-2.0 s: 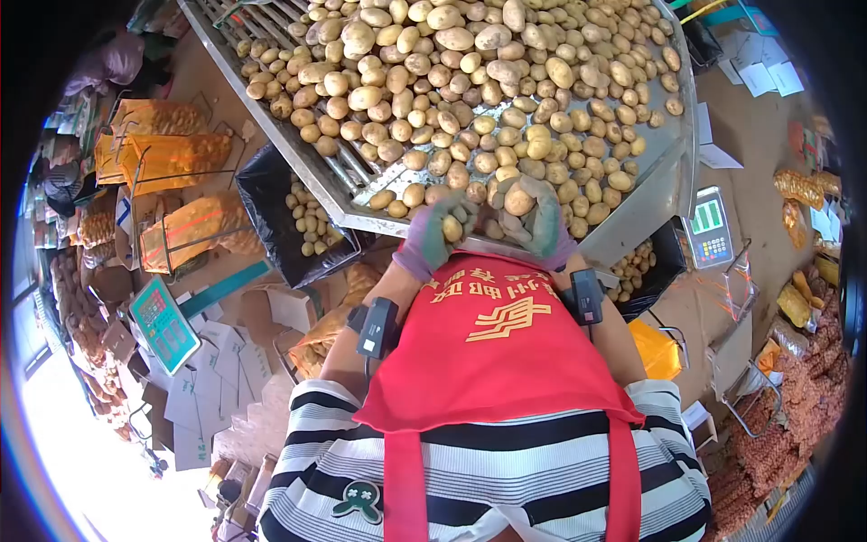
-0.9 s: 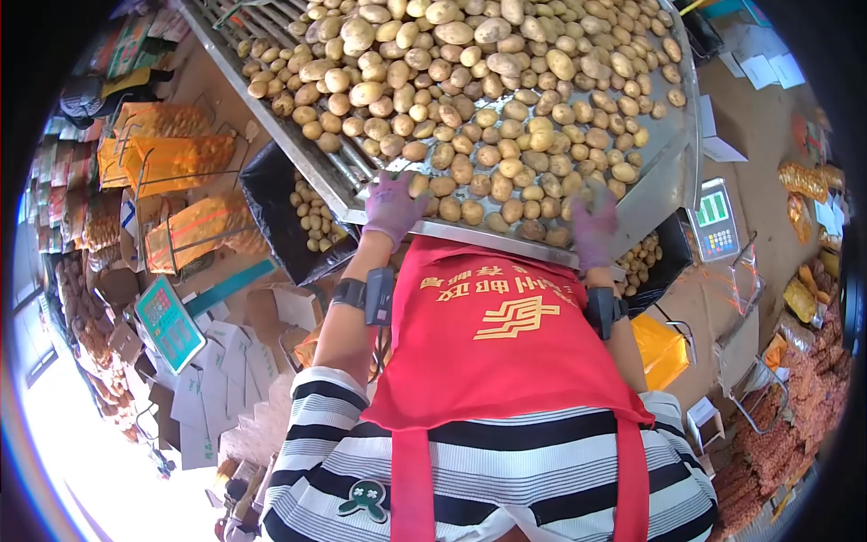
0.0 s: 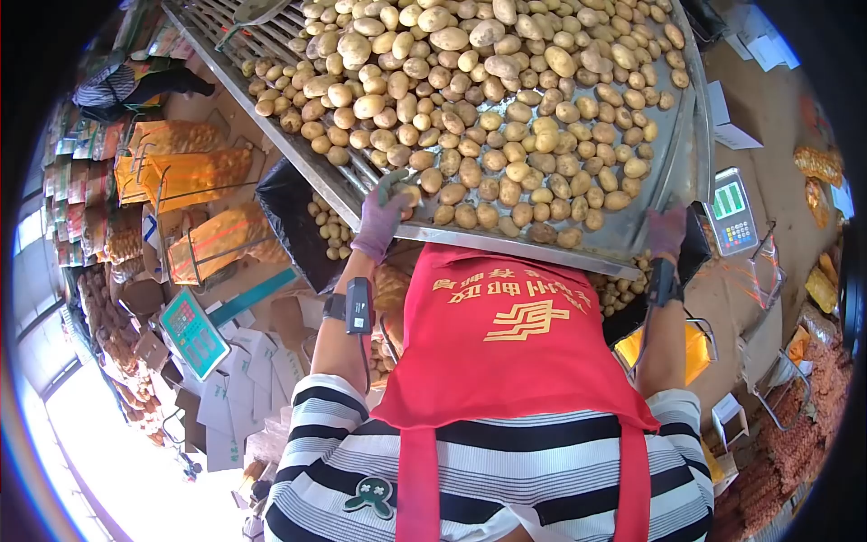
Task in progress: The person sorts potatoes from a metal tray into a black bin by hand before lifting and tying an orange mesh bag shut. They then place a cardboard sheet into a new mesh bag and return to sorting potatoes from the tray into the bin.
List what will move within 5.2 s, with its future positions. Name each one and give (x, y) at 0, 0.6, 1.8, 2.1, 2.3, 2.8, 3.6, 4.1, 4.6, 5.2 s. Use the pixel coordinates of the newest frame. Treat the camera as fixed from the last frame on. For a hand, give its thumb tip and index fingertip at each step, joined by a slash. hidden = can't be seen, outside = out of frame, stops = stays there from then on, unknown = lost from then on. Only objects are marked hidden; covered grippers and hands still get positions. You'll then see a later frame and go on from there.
left hand: (415, 196)/(412, 176) (431, 158)/(427, 142) (477, 205)/(476, 185) (369, 188)/(373, 172) (383, 192)/(389, 176) (427, 197)/(433, 173) (436, 194)/(442, 170) (436, 197)/(449, 169) (459, 206)/(465, 171) (566, 228)/(555, 197)
right hand: (648, 211)/(672, 199) (496, 186)/(497, 158) (620, 245)/(610, 233) (680, 361)/(680, 352) (688, 308)/(694, 296) (654, 175)/(651, 167) (631, 215)/(623, 204) (650, 201)/(657, 191) (620, 210)/(624, 194) (638, 241)/(654, 220)

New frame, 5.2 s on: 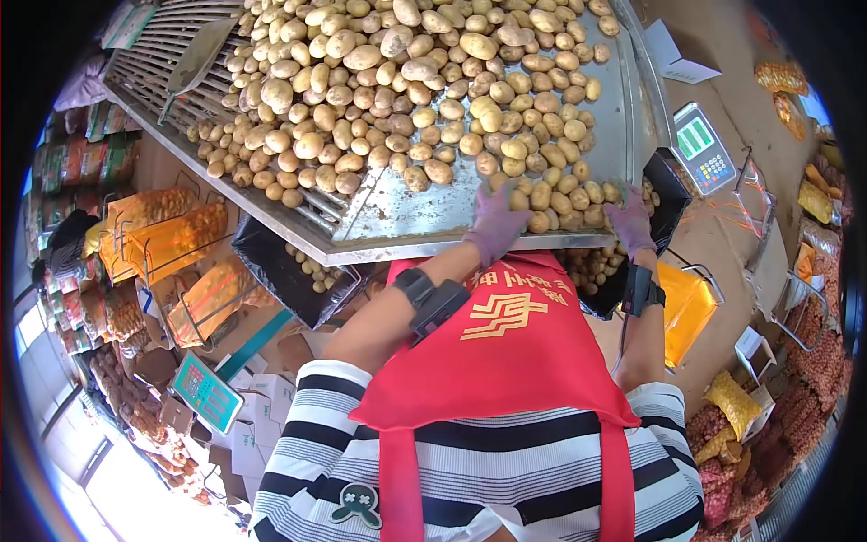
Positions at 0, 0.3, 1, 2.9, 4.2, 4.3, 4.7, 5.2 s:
left hand: (524, 213)/(507, 184) (447, 191)/(451, 167) (447, 202)/(483, 218) (357, 385)/(341, 385) (464, 189)/(446, 157) (471, 191)/(451, 159) (468, 203)/(455, 183) (481, 204)/(453, 167)
right hand: (606, 205)/(618, 179) (580, 209)/(593, 185) (518, 209)/(527, 179) (441, 234)/(430, 210) (569, 172)/(578, 152) (539, 151)/(543, 135) (522, 137)/(523, 128) (701, 295)/(699, 291)

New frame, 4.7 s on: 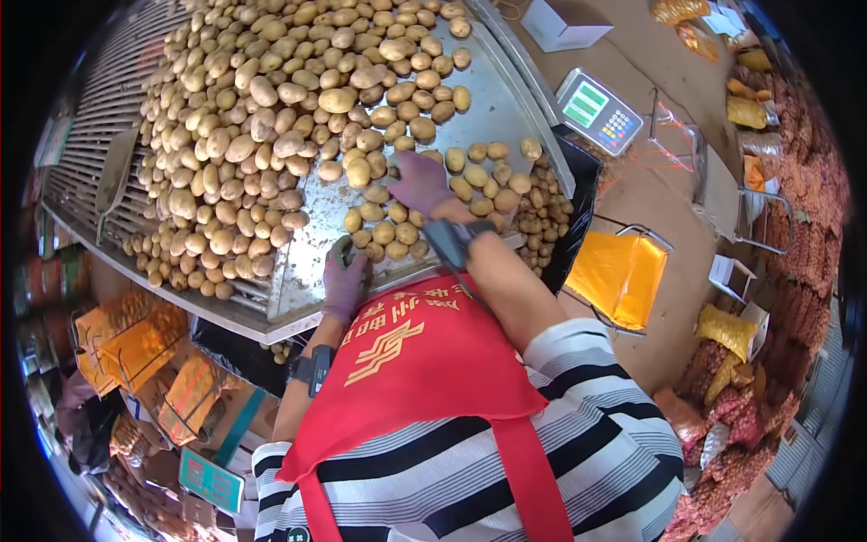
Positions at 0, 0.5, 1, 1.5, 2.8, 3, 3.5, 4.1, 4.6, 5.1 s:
left hand: (365, 254)/(351, 239) (378, 251)/(347, 223) (378, 251)/(332, 226) (471, 247)/(465, 209) (380, 143)/(343, 133) (417, 175)/(388, 147) (392, 128)/(374, 100) (410, 160)/(395, 130) (462, 219)/(463, 198) (356, 186)/(344, 160)
right hand: (396, 175)/(396, 165) (640, 255)/(637, 251) (438, 152)/(456, 125) (477, 177)/(483, 156) (582, 446)/(572, 423) (499, 362)/(480, 329) (435, 104)/(453, 86) (417, 153)/(416, 120) (502, 170)/(506, 156) (401, 106)/(403, 78)

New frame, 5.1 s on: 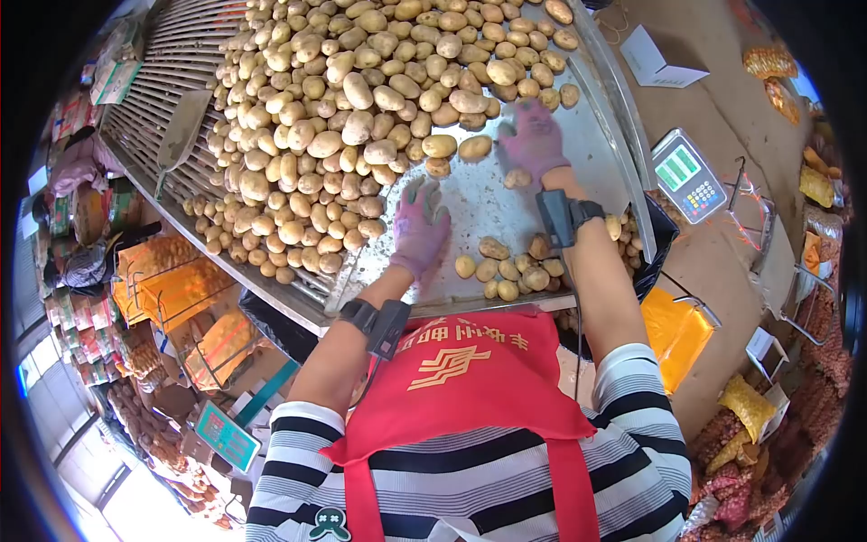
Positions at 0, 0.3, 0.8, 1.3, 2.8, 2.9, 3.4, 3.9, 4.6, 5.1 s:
long metal divider bar: (623, 156) (623, 156) (623, 156) (623, 156) (623, 156) (623, 156) (623, 156) (580, 169) (570, 200) (570, 200)
left hand: (443, 213)/(435, 182) (454, 201)/(449, 165) (482, 278)/(481, 234) (487, 298)/(468, 242) (460, 260)/(458, 246) (440, 265)/(439, 253) (448, 268)/(449, 255) (449, 273)/(449, 257) (535, 279)/(540, 236) (532, 269)/(537, 235)
right hand: (502, 137)/(509, 107) (526, 157)/(529, 126) (584, 248)/(598, 229) (482, 259)/(486, 239) (511, 227)/(524, 204) (542, 234)/(556, 216) (563, 268)/(576, 245) (553, 223)/(572, 209) (583, 293)/(618, 304) (601, 246)/(626, 231)

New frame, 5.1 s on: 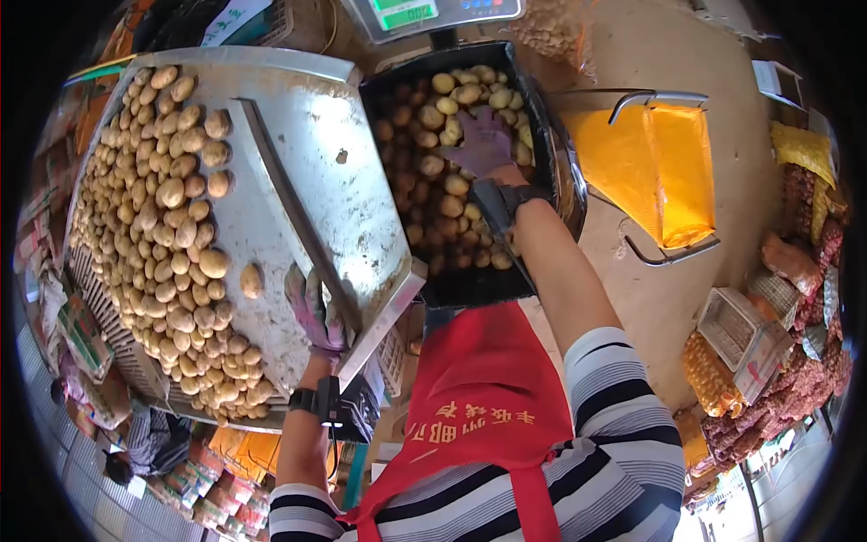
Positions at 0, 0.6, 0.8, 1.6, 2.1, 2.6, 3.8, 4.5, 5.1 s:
large oblong potato: hidden hidden hidden hidden hidden hidden (241, 310) (238, 343) (276, 375)
left hand: (333, 305)/(314, 268) (333, 306)/(312, 269) (332, 305)/(310, 267) (311, 407)/(282, 393) (178, 394)/(170, 395) (153, 348)/(152, 343) (209, 383)/(200, 388) (238, 419)/(236, 394) (254, 419)/(250, 399)
right hand: (449, 156)/(463, 110) (486, 278)/(482, 249) (498, 251)/(498, 224) (313, 341)/(292, 322) (321, 331)/(310, 314) (274, 317)/(255, 302) (279, 304)/(265, 265) (236, 373)/(218, 356) (232, 383)/(242, 382)

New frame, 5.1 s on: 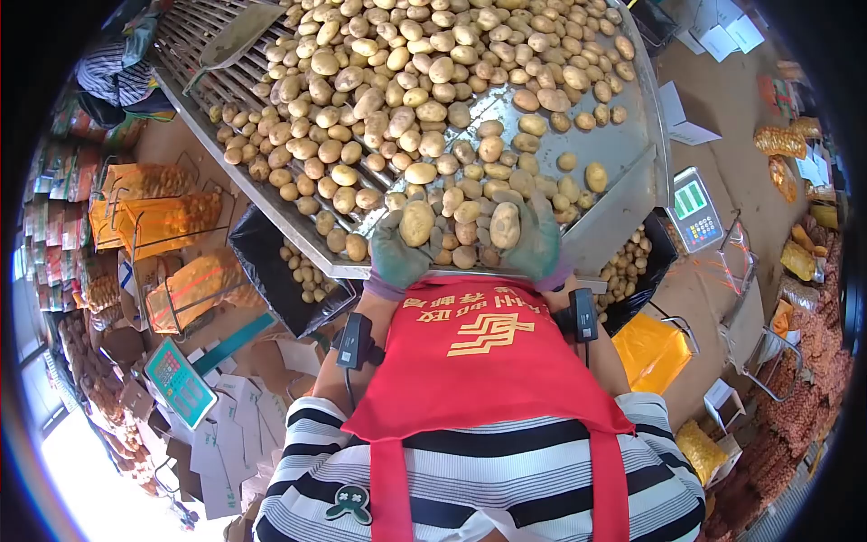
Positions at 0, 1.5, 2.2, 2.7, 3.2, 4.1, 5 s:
orange mesh bag of large potatoes: (358, 338) (358, 338) (358, 338) (358, 338) (358, 338) (359, 381) (362, 391)
metal wire bag stand: hidden hidden (332, 402) (332, 402) (332, 402) (343, 401) (353, 401)
handful of large potatoes: (416, 224) (461, 258) (396, 264) (328, 415) hidden hidden hidden
left hand: (396, 210)/(421, 196) (432, 221)/(477, 226) (357, 249)/(396, 226) (319, 417)/(323, 401) (315, 345)/(313, 340) (362, 413)/(373, 414) (381, 419)/(383, 413)
right hand: (537, 196)/(499, 195) (566, 174)/(578, 155) (424, 267)/(419, 219) (363, 311)/(352, 286) (410, 269)/(402, 254) (351, 359)/(359, 355) (286, 377)/(294, 362)

